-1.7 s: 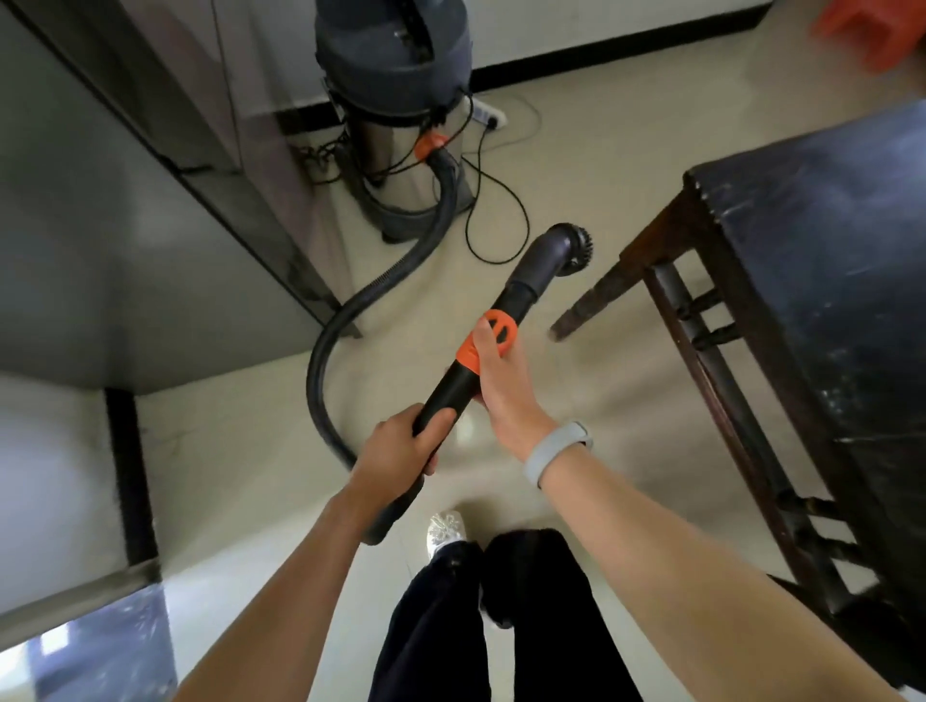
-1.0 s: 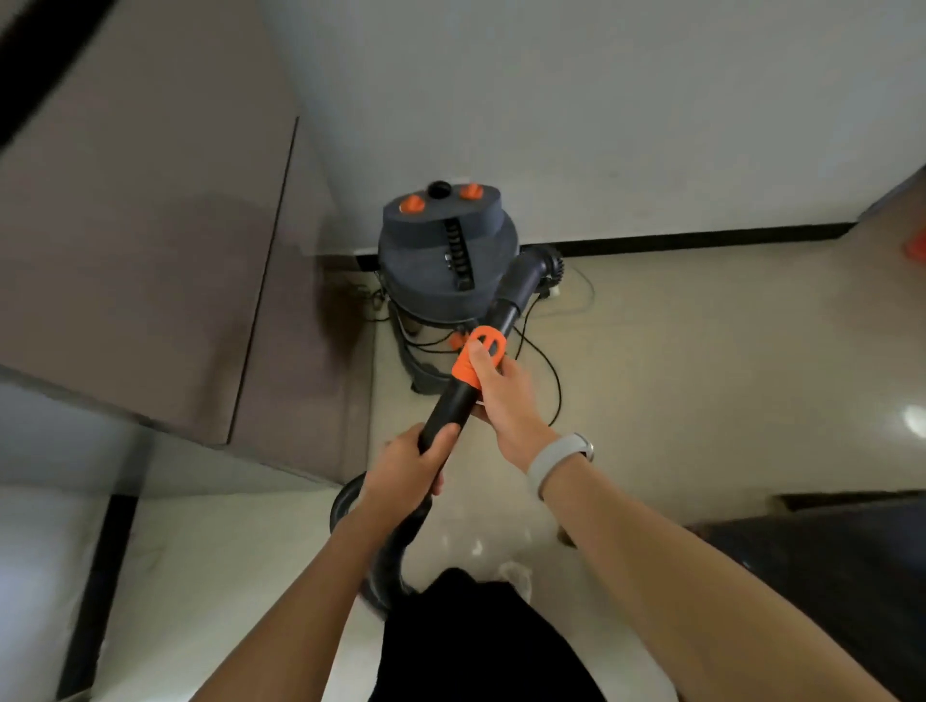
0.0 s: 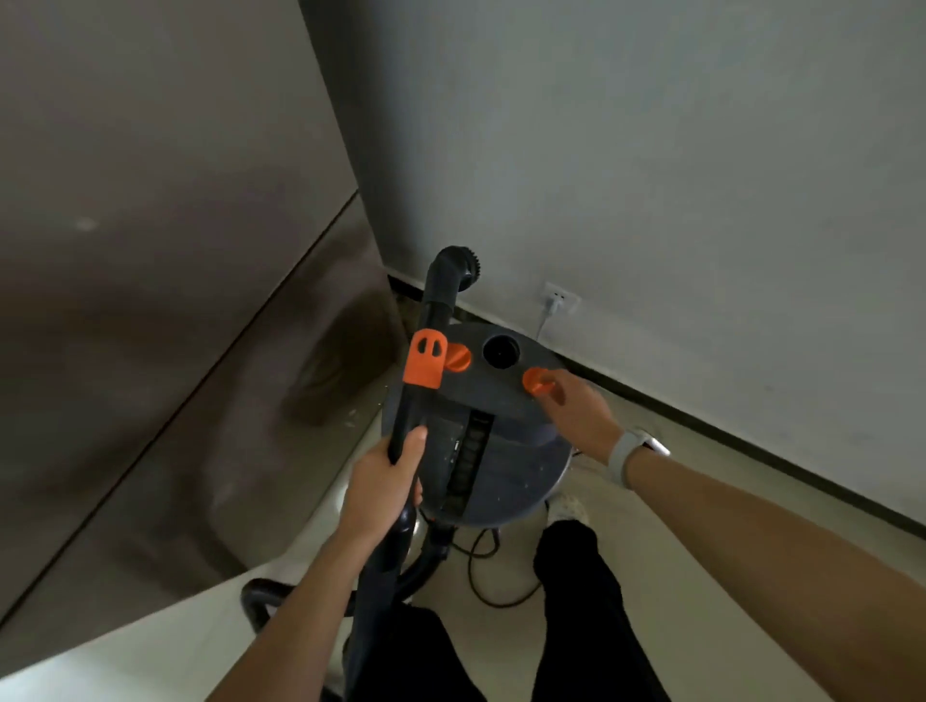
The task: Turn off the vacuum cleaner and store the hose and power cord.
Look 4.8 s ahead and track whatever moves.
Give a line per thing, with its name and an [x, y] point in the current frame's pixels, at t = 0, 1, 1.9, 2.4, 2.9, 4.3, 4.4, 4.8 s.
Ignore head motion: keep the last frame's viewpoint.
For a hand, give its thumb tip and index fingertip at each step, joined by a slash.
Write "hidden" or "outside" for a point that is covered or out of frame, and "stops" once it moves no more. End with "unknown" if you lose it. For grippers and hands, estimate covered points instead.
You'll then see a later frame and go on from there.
black vacuum hose with brush wand: [391, 521] [495, 499] [495, 510] [492, 512] [499, 520] [565, 320] [552, 322] [535, 199]
left hand: [421, 433]/[422, 469] [461, 427]/[479, 455] [452, 448]/[475, 474] [444, 444]/[465, 469] [438, 473]/[467, 481] [635, 375]/[577, 383] [643, 344]/[544, 325] [605, 173]/[547, 176]
right hand: [543, 390]/[537, 378] [561, 379]/[543, 387] [469, 352]/[442, 354] [465, 356]/[445, 357] [508, 560]/[474, 509] [627, 224]/[605, 171] [613, 199]/[582, 139] [556, 100]/[507, 25]

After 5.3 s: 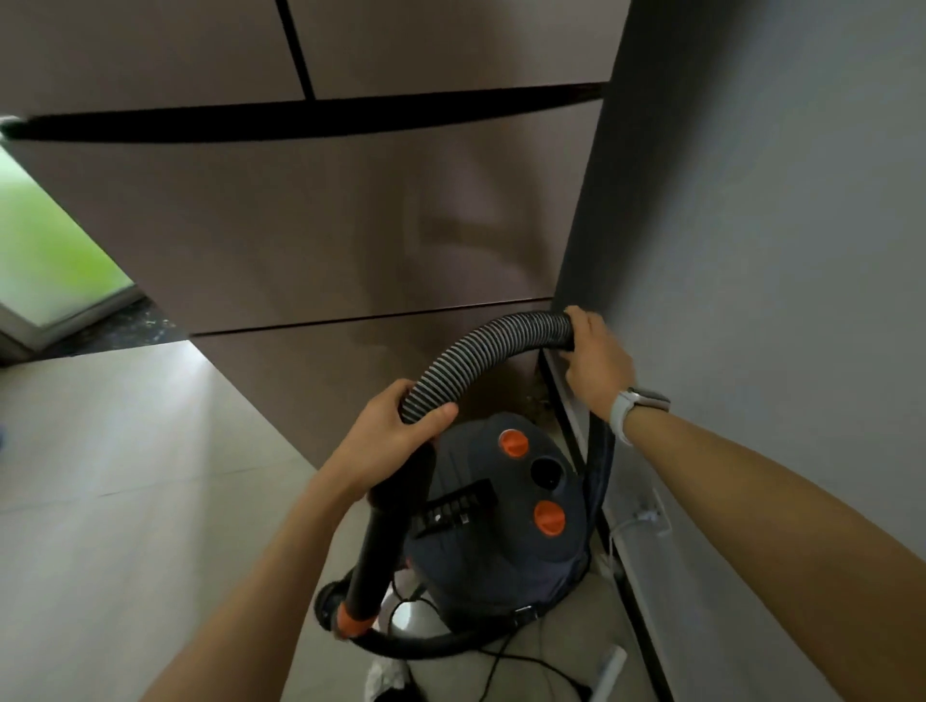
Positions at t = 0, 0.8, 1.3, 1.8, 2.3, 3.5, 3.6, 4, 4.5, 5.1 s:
black vacuum hose with brush wand: [417, 427] [277, 509] [286, 575] [356, 694] [468, 664] [478, 627] [479, 624] [482, 630] [485, 629] [490, 633]
left hand: [453, 410]/[440, 401] [290, 459]/[302, 479] [279, 519]/[301, 539] [340, 643]/[338, 641] [436, 638]/[399, 557] [434, 602]/[401, 539] [435, 595]/[404, 533] [435, 594]/[402, 539] [438, 595]/[408, 545] [447, 603]/[421, 555]
right hand: [566, 355]/[567, 308] [374, 442]/[382, 412] [281, 631]/[309, 624] outside [507, 694]/[514, 668] [524, 649]/[531, 620] [529, 648]/[531, 617] [526, 644]/[569, 630] [556, 622]/[549, 625] [546, 628]/[541, 629]

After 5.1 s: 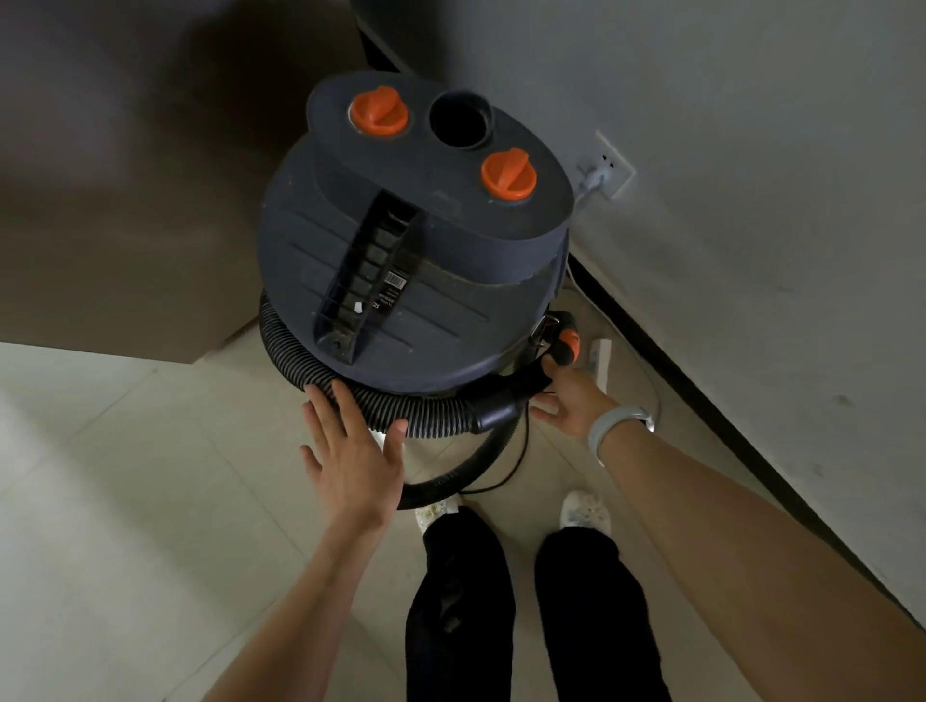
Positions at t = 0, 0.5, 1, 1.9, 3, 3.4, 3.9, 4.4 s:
black vacuum hose with brush wand: [475, 410] [459, 435] stops
black power cord with plug: [511, 472] [511, 472] [511, 472] [525, 399] [741, 404] outside hidden hidden
white power strip: [600, 363] [600, 363] [600, 363] [599, 373] [620, 371] stops
left hand: [399, 412]/[328, 377] [603, 463]/[567, 431] [603, 423]/[592, 405] [600, 395]/[596, 376] [783, 350]/[817, 360] unknown
right hand: [537, 362]/[531, 367] [622, 408]/[605, 391] [617, 403]/[609, 386] [598, 375]/[602, 369] [767, 471]/[735, 431] outside unknown

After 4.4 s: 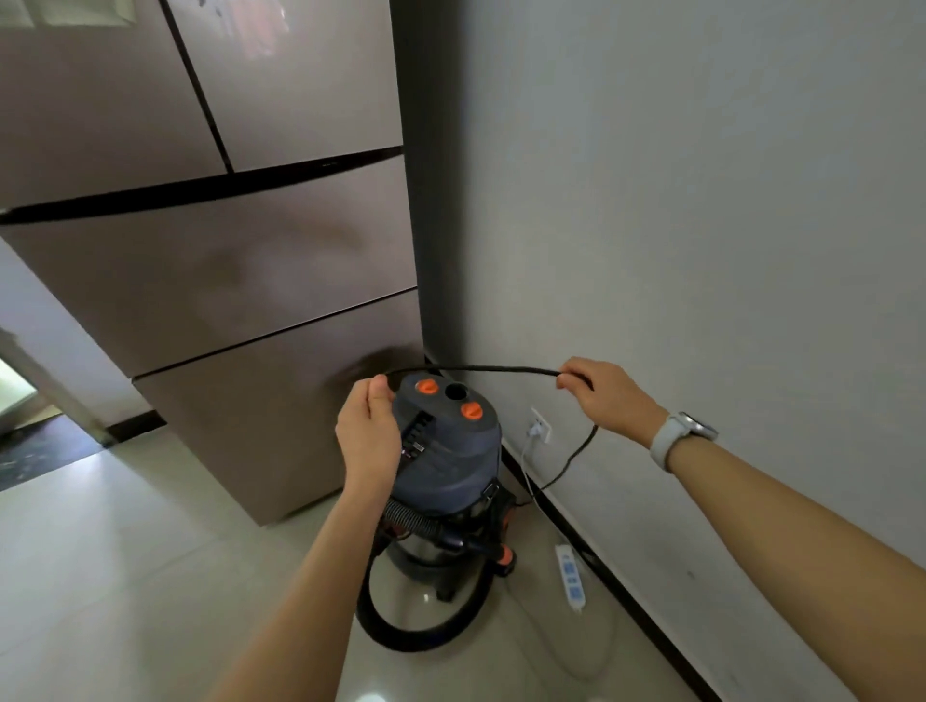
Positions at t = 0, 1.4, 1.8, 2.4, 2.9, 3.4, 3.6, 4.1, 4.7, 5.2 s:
black power cord with plug: [485, 369] [504, 292] [488, 272] [345, 377] [371, 375] [282, 490] [245, 500] [262, 383] [348, 368] [396, 333]
left hand: [371, 375]/[393, 396] [484, 319]/[493, 335] [445, 270]/[464, 279] [237, 375]/[266, 388] [284, 405]/[297, 413] [211, 412]/[213, 413] [198, 406]/[211, 399] [221, 387]/[236, 388] [297, 405]/[293, 416] [331, 363]/[330, 371]
right hand: [562, 375]/[561, 388] [540, 263]/[538, 265] [515, 277]/[525, 283] [459, 418]/[462, 427] [441, 372]/[436, 377] [327, 493]/[318, 496] [341, 444]/[330, 419] [299, 345]/[305, 345] [411, 321]/[406, 316] [457, 317]/[443, 307]

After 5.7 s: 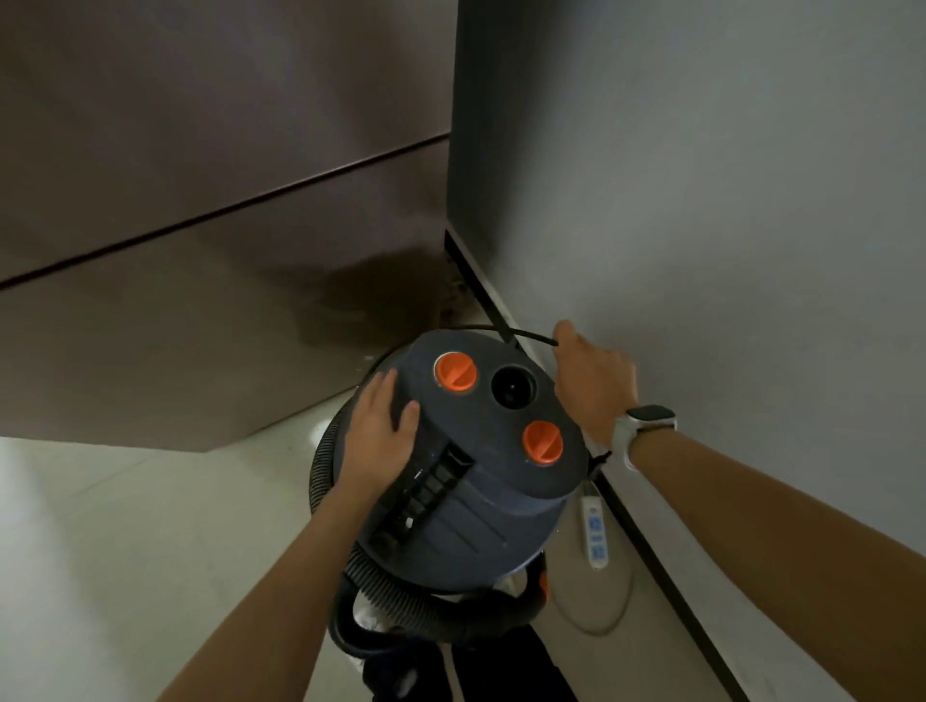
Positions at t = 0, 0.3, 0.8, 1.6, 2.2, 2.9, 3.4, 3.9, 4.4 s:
black power cord with plug: [514, 331] [566, 369] [604, 462] [516, 600] [507, 591] [509, 590] [511, 598] [502, 604] [488, 608]
left hand: [413, 399]/[388, 365] [514, 441]/[476, 386] [505, 439]/[475, 387] [417, 569]/[394, 506] [410, 602]/[400, 545] [419, 595]/[405, 532] [408, 635]/[412, 591] [428, 626]/[414, 593] [426, 633]/[426, 591]
right hand: [566, 354]/[563, 343] [584, 379]/[575, 379] [635, 515]/[626, 519] [514, 574]/[507, 573] [516, 583]/[519, 566] [493, 591]/[495, 576] [501, 591]/[501, 593] [500, 588]/[496, 589] [483, 589]/[488, 586]

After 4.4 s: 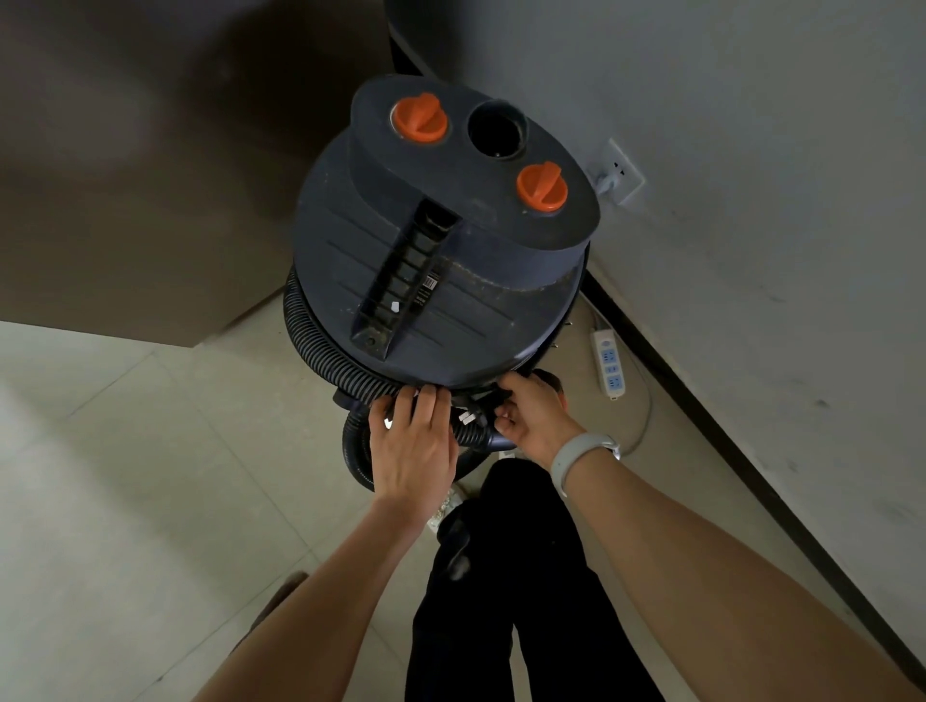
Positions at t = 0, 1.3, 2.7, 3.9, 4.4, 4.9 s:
grey canister vacuum cleaner: [441, 234] [441, 234] [434, 263] [110, 562] outside outside
black power cord with plug: [503, 391] [509, 387] [254, 399] stops
left hand: [442, 434]/[434, 395] [441, 426]/[444, 416] [426, 286]/[389, 221] [92, 627]/outside outside outside
right hand: [497, 386]/[501, 378] [501, 386]/[514, 390] [484, 272]/[506, 211] [88, 531]/[34, 502] outside outside

